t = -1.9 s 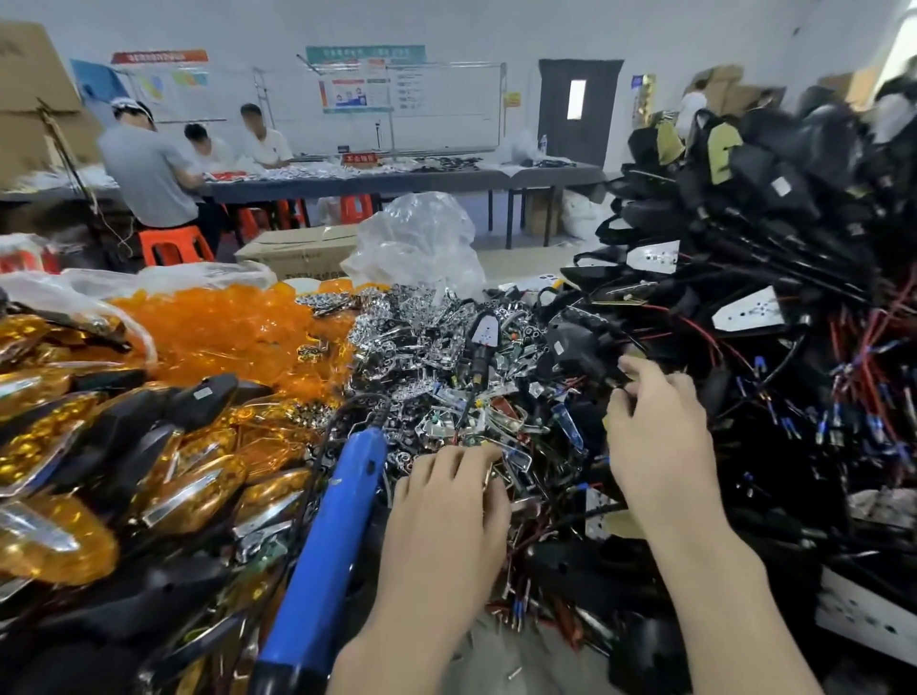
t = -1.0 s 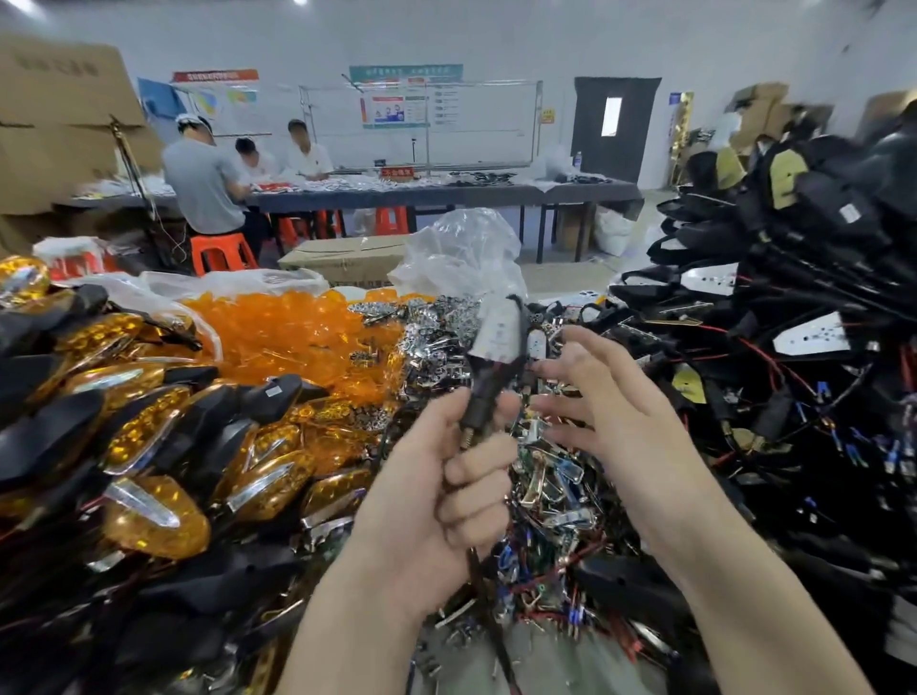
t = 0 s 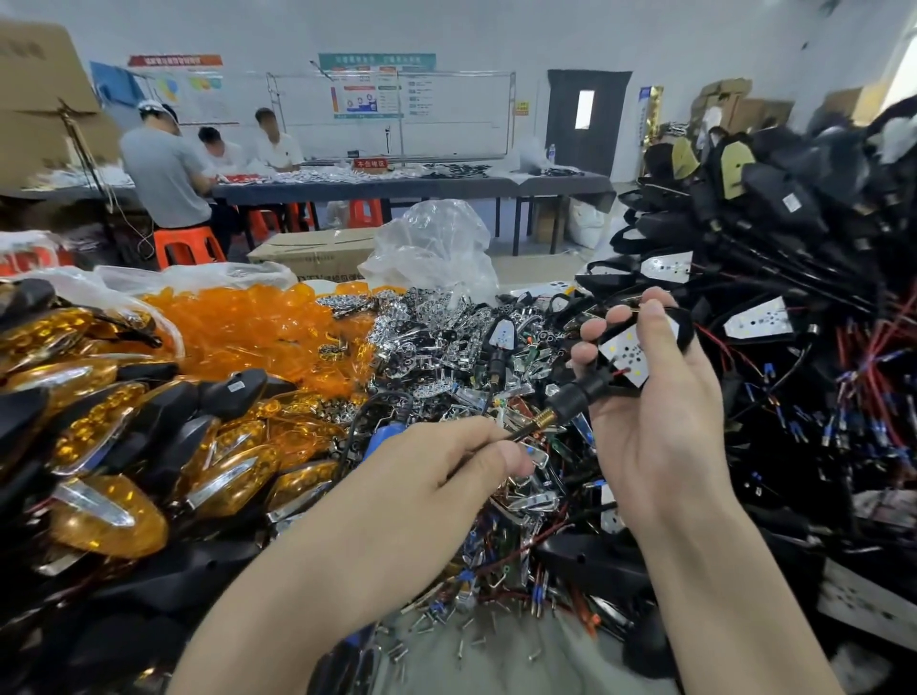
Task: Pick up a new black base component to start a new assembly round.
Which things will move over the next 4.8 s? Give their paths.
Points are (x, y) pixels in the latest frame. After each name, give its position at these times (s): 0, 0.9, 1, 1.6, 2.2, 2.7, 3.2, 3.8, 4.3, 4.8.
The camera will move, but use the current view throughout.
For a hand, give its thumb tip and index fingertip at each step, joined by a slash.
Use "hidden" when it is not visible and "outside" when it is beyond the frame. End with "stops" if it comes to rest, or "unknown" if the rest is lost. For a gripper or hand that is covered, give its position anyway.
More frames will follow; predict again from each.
black lamp base with white board and cable: (628, 354) (684, 360) (661, 358) (647, 522) (580, 541) (577, 542) (580, 546) stops
left hand: (516, 435)/(543, 460) (436, 450)/(462, 494) (406, 451)/(429, 493) (559, 597)/(541, 566) (487, 611)/(475, 603) (455, 640)/(460, 604) (455, 649)/(462, 612) (456, 643)/(472, 604) (463, 655)/(473, 620) (464, 664)/(481, 603)
right hand: (643, 303)/(632, 298) (704, 314)/(696, 307) (684, 316)/(674, 309) (664, 463)/(641, 457) (586, 496)/(568, 490) (589, 508)/(566, 498) (589, 502)/(562, 499) (591, 503)/(560, 501) (593, 491)/(566, 497) (601, 498)/(566, 494)

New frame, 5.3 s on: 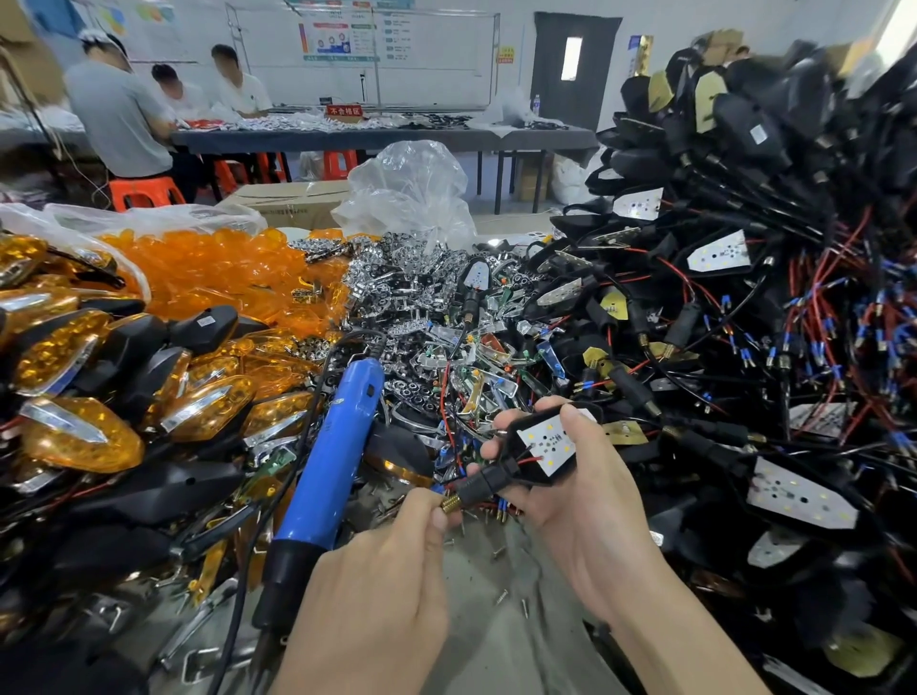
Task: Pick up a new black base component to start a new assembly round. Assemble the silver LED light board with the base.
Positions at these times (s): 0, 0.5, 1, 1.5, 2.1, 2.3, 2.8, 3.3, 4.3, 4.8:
silver LED reflector board: hidden hidden hidden hidden (399, 382) (365, 446) (368, 471) (339, 442) (448, 515) (393, 464)
left hand: (429, 530)/(448, 505) (425, 499)/(459, 491) (413, 384)/(428, 370) (425, 398)/(414, 378) (431, 374)/(415, 375) (411, 421)/(412, 427) (411, 444)/(409, 446) (360, 418)/(374, 422) (477, 504)/(464, 488) (431, 473)/(386, 384)

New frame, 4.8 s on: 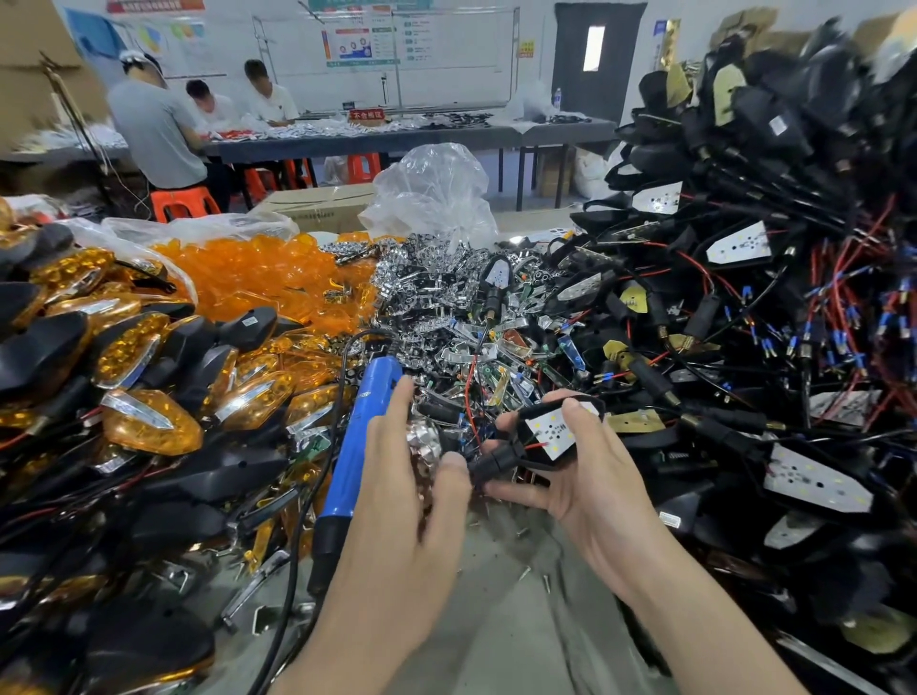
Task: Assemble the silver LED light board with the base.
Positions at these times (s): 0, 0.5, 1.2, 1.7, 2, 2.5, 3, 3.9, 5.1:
black lamp base with white board and cable: (549, 434) (549, 432) (529, 444) (533, 442) (537, 442) (535, 448) stops
silver LED reflector board: (424, 446) (435, 430) (487, 453) (496, 453) (497, 456) (510, 462) (518, 459) (531, 449) (542, 443)
left hand: (458, 454)/(416, 375) (465, 445)/(451, 381) (530, 489)/(503, 422) (541, 495)/(509, 421) (538, 504)/(508, 432) (545, 510)/(519, 432) (511, 498)/(530, 422) (507, 493)/(519, 433) (508, 461)/(504, 432)
right hand: (562, 396)/(533, 403) (565, 394)/(537, 399) (542, 413)/(518, 417) (543, 421)/(520, 419) (548, 417)/(527, 416) (541, 424)/(521, 422) (546, 427)/(521, 426) (498, 447)/(514, 424) (541, 413)/(522, 409)

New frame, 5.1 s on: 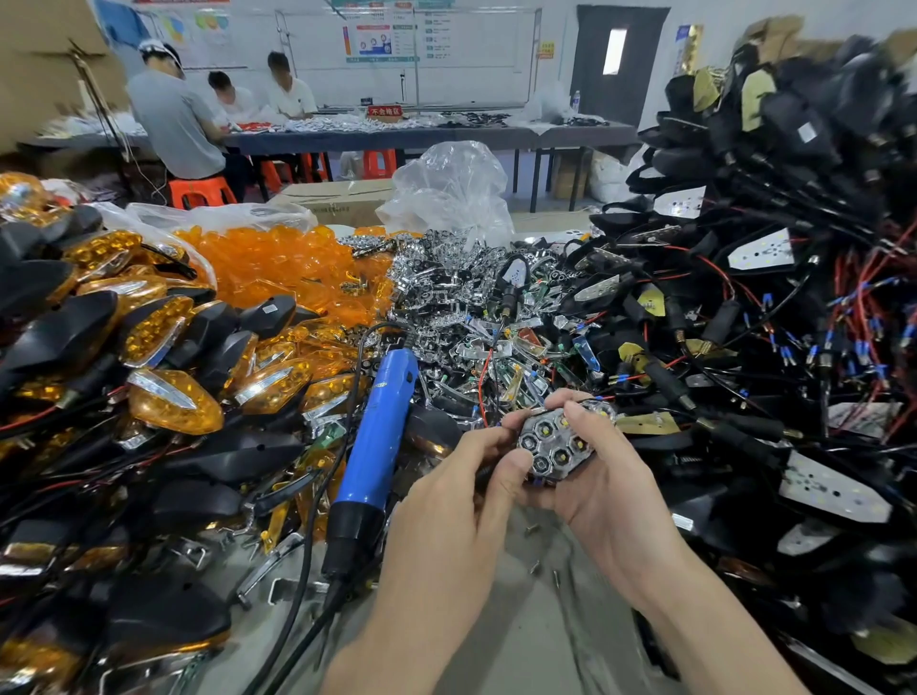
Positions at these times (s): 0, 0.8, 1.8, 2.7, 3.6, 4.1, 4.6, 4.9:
black lamp base with white board and cable: (553, 444) (550, 446) (579, 429) (591, 425) stops
silver LED reflector board: (560, 438) (558, 441) (602, 420) (611, 417) stops
left hand: (526, 454)/(522, 426) (522, 452)/(519, 434) (508, 472)/(507, 459) (497, 474)/(496, 475) (488, 469)/(496, 472) (488, 468)/(500, 467) stops
right hand: (562, 408)/(541, 404) (558, 417)/(539, 408) (583, 405)/(586, 389) (575, 408)/(591, 380) (568, 416)/(586, 385) stops

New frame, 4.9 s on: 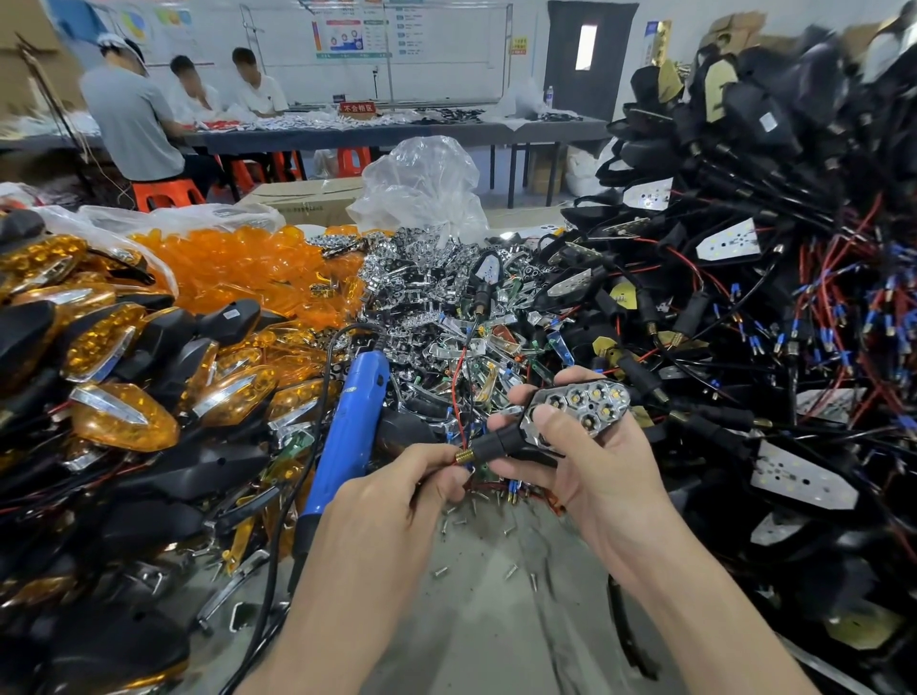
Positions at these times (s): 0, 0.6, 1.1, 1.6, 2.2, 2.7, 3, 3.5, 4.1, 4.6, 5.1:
black lamp base with white board and cable: (556, 420) (548, 423) (528, 438) (507, 461) (550, 435) (557, 429) (558, 426) (557, 427) (556, 427) (543, 435) (504, 460)
silver LED reflector board: (576, 411) (565, 412) (538, 432) (513, 453) (562, 426) (570, 421) (571, 419) (573, 418) (575, 417) (560, 424) (510, 454)
left hand: (461, 472)/(476, 472) (462, 476)/(468, 434) (475, 477)/(479, 445) (489, 475)/(509, 462) (486, 497)/(488, 492) (470, 493)/(468, 481) (468, 489)/(468, 492) (457, 472)/(465, 488) (446, 470)/(471, 494) (444, 440)/(474, 437) (484, 466)/(499, 454)
right hand: (536, 412)/(552, 388) (529, 412)/(540, 383) (549, 387)/(515, 397) (519, 406)/(481, 425) (580, 372)/(545, 390) (588, 372)/(552, 387) (588, 372)/(553, 384) (583, 376)/(554, 380) (581, 374)/(556, 375) (551, 387)/(540, 387) (497, 427)/(473, 425)

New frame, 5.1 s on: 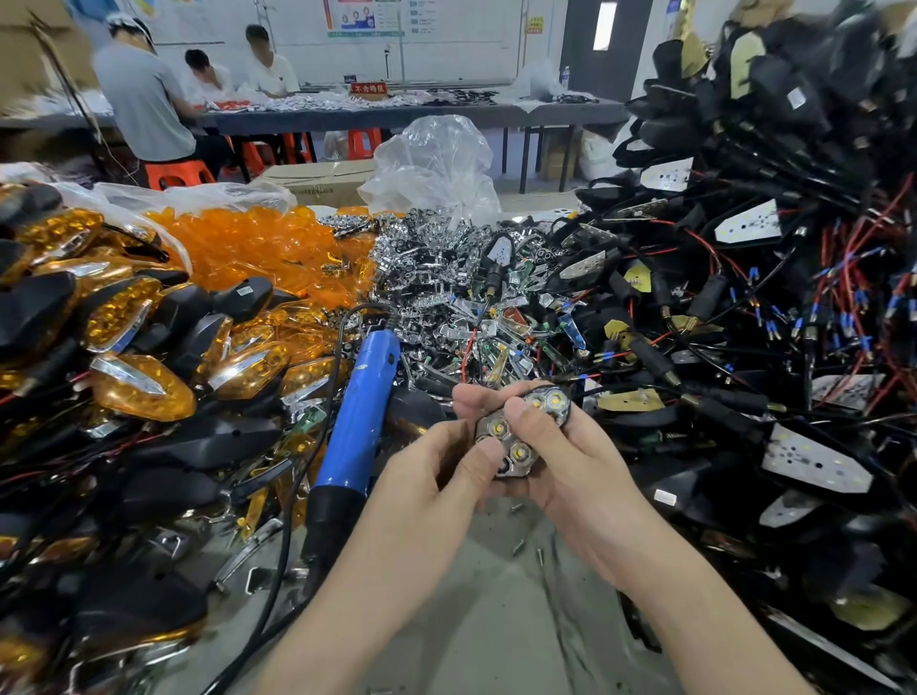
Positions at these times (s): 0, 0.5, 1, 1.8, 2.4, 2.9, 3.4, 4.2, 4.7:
black lamp base with white board and cable: (516, 434) (507, 437) (508, 445) (516, 448) (511, 448) (610, 417) (592, 427) (582, 435) (557, 438)
silver LED reflector board: (521, 428) (511, 432) (511, 438) (520, 439) (513, 443) (615, 408) (596, 420) (582, 425) (557, 430)
left hand: (496, 440)/(511, 428) (486, 436)/(503, 428) (524, 457)/(529, 467) (499, 439)/(538, 414) (520, 463)/(530, 408) (494, 441)/(514, 466) (488, 470)/(487, 435) (527, 492)/(514, 487) (461, 361)/(470, 375)
right hand: (509, 401)/(486, 400) (513, 392)/(488, 393) (528, 391)/(489, 412) (549, 368)/(486, 400) (522, 390)/(491, 420) (628, 342)/(604, 353) (596, 354)/(577, 368) (602, 346)/(570, 380) (577, 349)/(543, 384)

